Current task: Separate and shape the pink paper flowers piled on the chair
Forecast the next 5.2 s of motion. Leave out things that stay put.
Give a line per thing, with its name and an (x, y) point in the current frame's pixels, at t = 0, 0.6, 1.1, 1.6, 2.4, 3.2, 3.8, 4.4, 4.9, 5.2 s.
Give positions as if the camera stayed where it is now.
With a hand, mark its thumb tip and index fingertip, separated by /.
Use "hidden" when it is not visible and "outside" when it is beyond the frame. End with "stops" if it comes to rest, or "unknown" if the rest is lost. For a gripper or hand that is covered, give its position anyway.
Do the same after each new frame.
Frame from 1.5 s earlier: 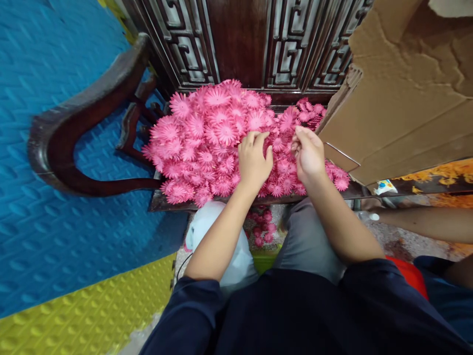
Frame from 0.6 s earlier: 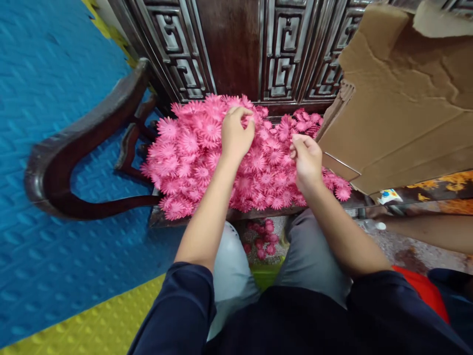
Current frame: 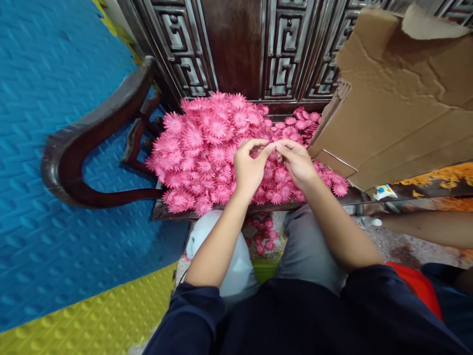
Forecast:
stack of pink paper flowers: (272, 144) (274, 139) (286, 128) (270, 135) (291, 132) (269, 141) (272, 139) (280, 139) (285, 130) (272, 136)
pink paper flower: hidden (265, 140) (231, 120) hidden hidden hidden hidden hidden hidden hidden
pink paper flower: hidden hidden hidden hidden hidden hidden hidden (271, 141) (239, 125) hidden
left hand: (273, 145)/(270, 145) (270, 144)/(270, 143) (234, 120)/(229, 122) (268, 142)/(264, 139) (236, 131)/(239, 137) (272, 144)/(270, 146) (273, 142)/(270, 150) (275, 144)/(273, 152) (240, 128)/(234, 131) (259, 142)/(256, 135)
right hand: (275, 145)/(273, 146) (279, 141)/(281, 150) (296, 127)/(297, 141) (279, 140)/(281, 145) (300, 128)/(300, 144) (274, 144)/(273, 148) (277, 140)/(279, 147) (287, 131)/(284, 150) (299, 126)/(294, 143) (284, 132)/(284, 148)

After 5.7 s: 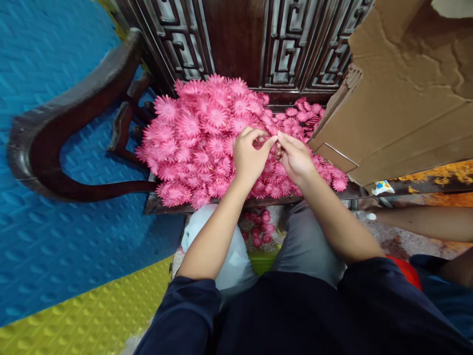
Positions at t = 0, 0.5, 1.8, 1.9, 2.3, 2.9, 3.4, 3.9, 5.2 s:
stack of pink paper flowers: (272, 129) (276, 130) (275, 131) (283, 129) (270, 131) (272, 132) (287, 126) (273, 129) (272, 130)
left hand: (275, 138)/(271, 140) (267, 136)/(267, 142) (267, 136)/(266, 143) (258, 131)/(259, 138) (252, 124)/(246, 115) (269, 137)/(269, 143) (240, 121)/(240, 125) (277, 135)/(271, 140) (276, 137)/(272, 142)
right hand: (277, 133)/(276, 139) (284, 128)/(283, 140) (285, 129)/(281, 143) (292, 125)/(289, 142) (280, 131)/(281, 143) (277, 134)/(275, 141) (297, 123)/(293, 137) (280, 134)/(278, 138) (277, 134)/(276, 140)

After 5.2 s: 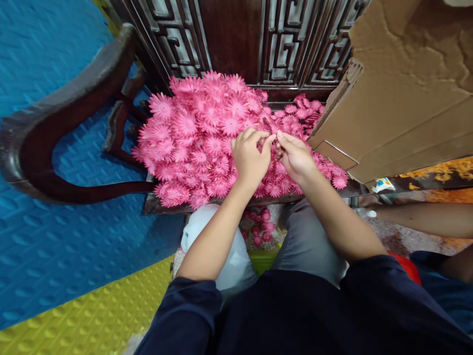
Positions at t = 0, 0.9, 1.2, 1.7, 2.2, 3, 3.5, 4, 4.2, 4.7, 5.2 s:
stack of pink paper flowers: (271, 128) (272, 129) (283, 127) (272, 129) (278, 128) (272, 127) (276, 127) (272, 127) (272, 128) (283, 127) (273, 129)
left hand: (275, 135)/(271, 140) (271, 135)/(270, 139) (241, 117)/(240, 125) (275, 136)/(272, 138) (270, 133)/(269, 139) (277, 133)/(273, 137) (274, 131)/(270, 139) (277, 134)/(273, 138) (273, 134)/(272, 138) (262, 127)/(261, 134) (262, 128)/(256, 121)
right hand: (276, 132)/(275, 138) (278, 130)/(277, 140) (292, 121)/(290, 137) (276, 132)/(275, 138) (286, 122)/(285, 138) (279, 131)/(277, 136) (282, 128)/(283, 139) (277, 130)/(277, 139) (278, 129)/(277, 139) (295, 121)/(290, 136) (284, 125)/(283, 140)

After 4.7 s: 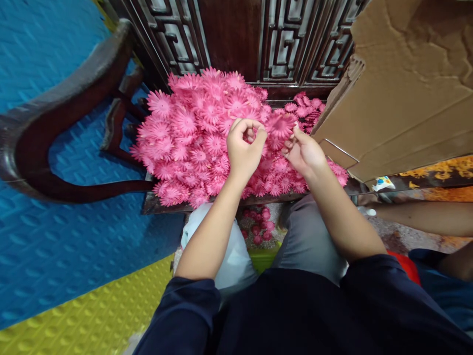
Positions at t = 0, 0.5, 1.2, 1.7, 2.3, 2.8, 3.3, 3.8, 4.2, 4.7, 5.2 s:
stack of pink paper flowers: (283, 125) (274, 127) (274, 127) (280, 125) (271, 125) (274, 126) (271, 126) (283, 126) (272, 129) stops
pink paper flower: hidden hidden hidden hidden hidden hidden hidden (222, 100) (210, 102) stops
left hand: (262, 125)/(261, 133) (263, 126)/(256, 119) (272, 132)/(272, 138) (219, 116)/(219, 115) (272, 130)/(267, 131) (279, 133)/(273, 136) (274, 134)/(272, 138) (231, 105)/(231, 113) (261, 123)/(257, 126) (274, 134)/(271, 142) (268, 132)/(265, 141)
right hand: (296, 119)/(290, 135) (284, 123)/(283, 138) (279, 127)/(277, 137) (291, 117)/(290, 134) (279, 125)/(279, 138) (278, 128)/(278, 137) (278, 129)/(275, 136) (296, 116)/(292, 136) (280, 125)/(282, 139) (277, 130)/(275, 138) (280, 129)/(279, 139)

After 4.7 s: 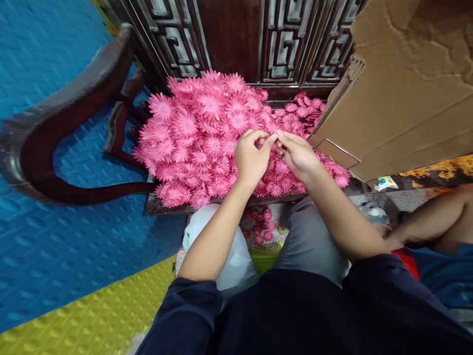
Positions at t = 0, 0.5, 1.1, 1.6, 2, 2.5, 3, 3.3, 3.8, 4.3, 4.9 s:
pink paper flower: hidden hidden hidden hidden hidden (266, 128) (232, 109) hidden hidden hidden hidden
left hand: (275, 135)/(272, 142) (269, 133)/(266, 142) (276, 135)/(270, 138) (273, 135)/(273, 139) (275, 134)/(276, 139) (270, 132)/(270, 138) (233, 115)/(229, 119) (252, 122)/(237, 111) (280, 133)/(275, 138) (272, 135)/(272, 140) (275, 135)/(276, 138)

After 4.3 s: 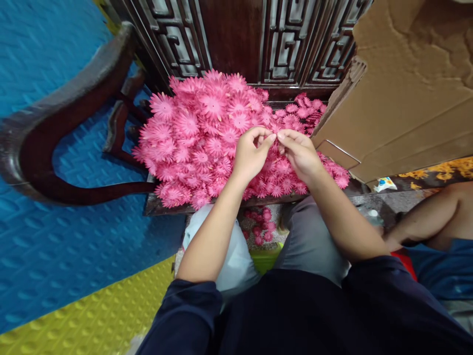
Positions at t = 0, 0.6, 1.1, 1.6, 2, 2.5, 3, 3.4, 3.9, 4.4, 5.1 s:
pink paper flower: hidden hidden hidden (269, 126) (235, 114) (237, 118) (237, 118) hidden hidden hidden hidden
left hand: (274, 136)/(274, 140) (277, 136)/(278, 139) (282, 136)/(276, 141) (270, 132)/(269, 138) (234, 118)/(230, 120) (281, 134)/(276, 139) (279, 135)/(278, 136) (265, 124)/(263, 131) (237, 120)/(230, 115) (288, 139)/(279, 143) (271, 137)/(274, 140)
right hand: (278, 135)/(276, 138) (280, 134)/(278, 138) (281, 136)/(279, 139) (282, 132)/(290, 143) (284, 132)/(291, 141) (279, 135)/(281, 142) (280, 136)/(277, 139) (281, 132)/(290, 144) (286, 128)/(293, 140) (282, 131)/(284, 139) (283, 129)/(291, 141)

